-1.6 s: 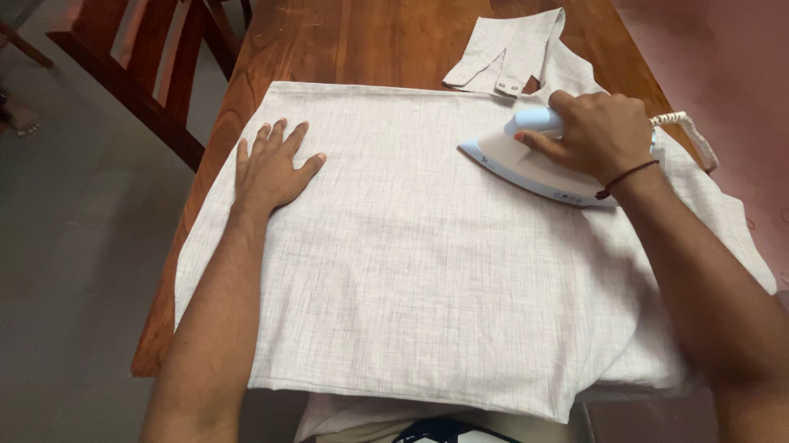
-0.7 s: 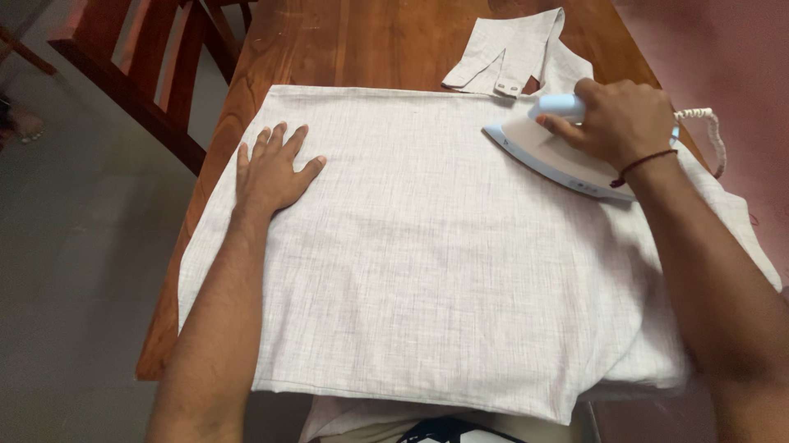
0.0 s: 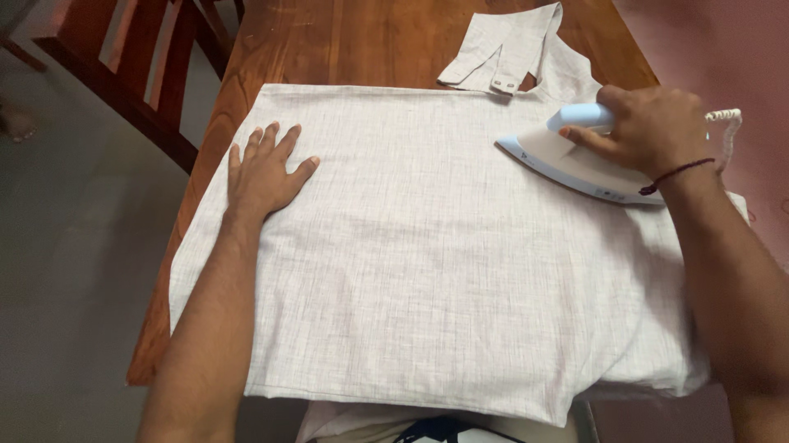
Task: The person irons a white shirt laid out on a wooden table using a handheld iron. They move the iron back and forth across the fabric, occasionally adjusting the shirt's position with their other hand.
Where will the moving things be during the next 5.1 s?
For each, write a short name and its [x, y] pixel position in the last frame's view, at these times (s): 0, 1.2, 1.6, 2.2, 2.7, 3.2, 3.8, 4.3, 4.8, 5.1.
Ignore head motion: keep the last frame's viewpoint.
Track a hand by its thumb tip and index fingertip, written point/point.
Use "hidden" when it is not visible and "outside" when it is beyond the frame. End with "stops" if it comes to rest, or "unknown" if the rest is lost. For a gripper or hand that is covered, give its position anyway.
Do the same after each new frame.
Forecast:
white and light blue iron: [582, 158] [582, 107] [583, 114] [514, 189] [491, 231] [523, 225] [542, 211] [569, 217] [560, 212] [488, 214]
white long-sleeved shirt: [446, 242] [446, 242] [446, 242] [446, 242] [446, 242] [446, 242] [433, 216] [445, 221] [471, 220] [471, 220]
left hand: [316, 162]/[295, 128] [305, 158]/[277, 125] [304, 156]/[278, 125] [296, 140]/[286, 123] [340, 196]/[325, 159] [333, 174]/[321, 141] [630, 348]/[602, 310] [706, 342]/[710, 319] [420, 177]/[419, 158] [330, 190]/[320, 160]
right hand: [570, 136]/[616, 124] [562, 88]/[607, 72] [569, 95]/[611, 78] [499, 175]/[535, 140] [468, 227]/[511, 197] [500, 218]/[547, 192] [529, 205]/[571, 174] [568, 212]/[585, 177] [552, 212]/[579, 175] [469, 213]/[506, 175]

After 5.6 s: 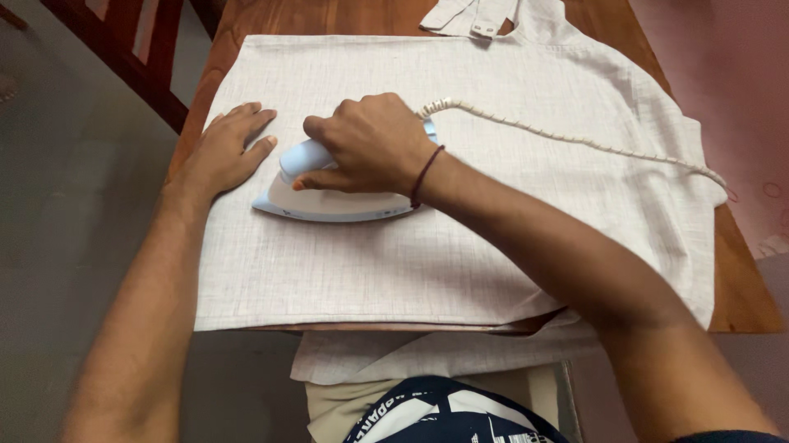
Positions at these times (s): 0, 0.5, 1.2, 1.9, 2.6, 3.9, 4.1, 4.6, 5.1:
white and light blue iron: [339, 185] [345, 207] [346, 200] [372, 189] [380, 200] [414, 197] [415, 195] [447, 195] [458, 211]
right hand: [294, 186]/[334, 146] [309, 215]/[341, 172] [304, 201]/[342, 165] [346, 186]/[359, 150] [350, 200]/[373, 160] [382, 186]/[415, 151] [381, 184]/[413, 152] [416, 179]/[454, 155] [436, 207]/[469, 175]

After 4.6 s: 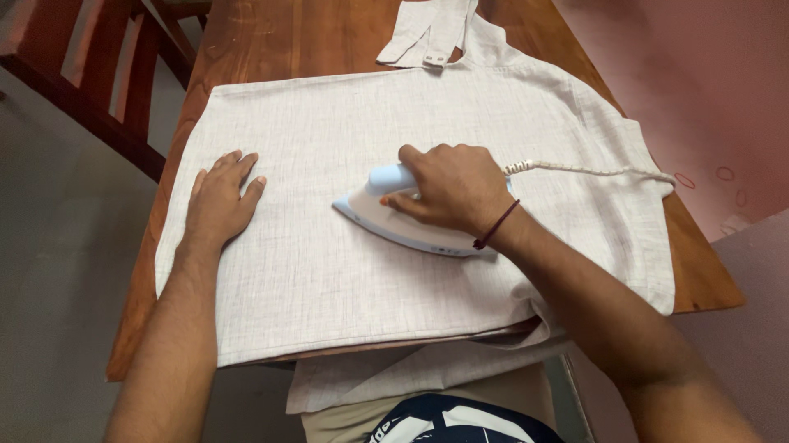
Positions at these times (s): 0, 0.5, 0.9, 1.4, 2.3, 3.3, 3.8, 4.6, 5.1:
white and light blue iron: [417, 214] [427, 229] [442, 215] [464, 208] [494, 212] [503, 58] [504, 66] [516, 75] [516, 75]
white long-sleeved shirt: [401, 154] [401, 154] [401, 154] [401, 154] [401, 154] [401, 154] [401, 154] [408, 173] [408, 198]
left hand: [260, 180]/[253, 158] [259, 180]/[251, 158] [259, 179]/[253, 157] [259, 179]/[251, 157] [258, 178]/[251, 157] [258, 177]/[250, 155] [256, 176]/[249, 154] [441, 221]/[452, 192] [575, 303]/[588, 283]
right hand: [386, 203]/[419, 177] [407, 226]/[434, 194] [421, 204]/[454, 178] [441, 194]/[473, 170] [478, 205]/[499, 176] [562, 43]/[534, 36] [557, 63]/[534, 58] [626, 240]/[651, 207] [652, 304]/[620, 269]

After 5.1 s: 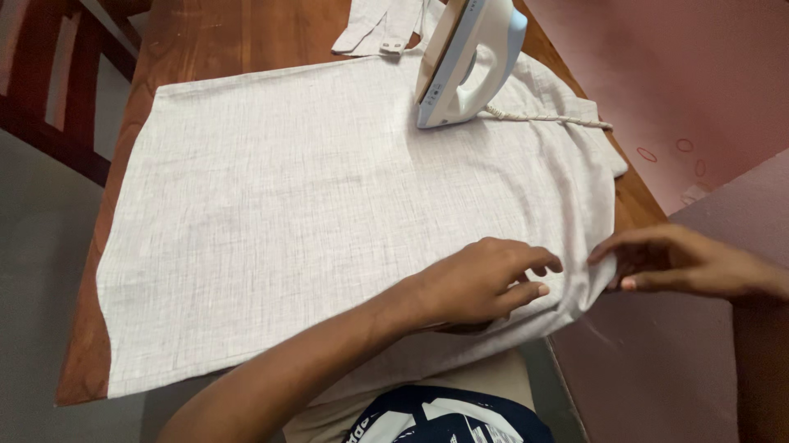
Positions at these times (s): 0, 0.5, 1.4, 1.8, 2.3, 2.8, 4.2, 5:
left hand: [544, 291]/[556, 270] [552, 254]/[555, 246] [459, 320]/[407, 306] [311, 342]/[265, 345] [192, 291]/[203, 276] [204, 191]/[205, 198] [480, 371]/[500, 327] [197, 260]/[207, 219]
right hand: [621, 284]/[589, 251] [567, 230]/[563, 207] [576, 209]/[570, 206] [591, 200]/[585, 201] [600, 196]/[596, 201] [600, 183]/[600, 190] [464, 256]/[449, 210] [514, 259]/[466, 219]

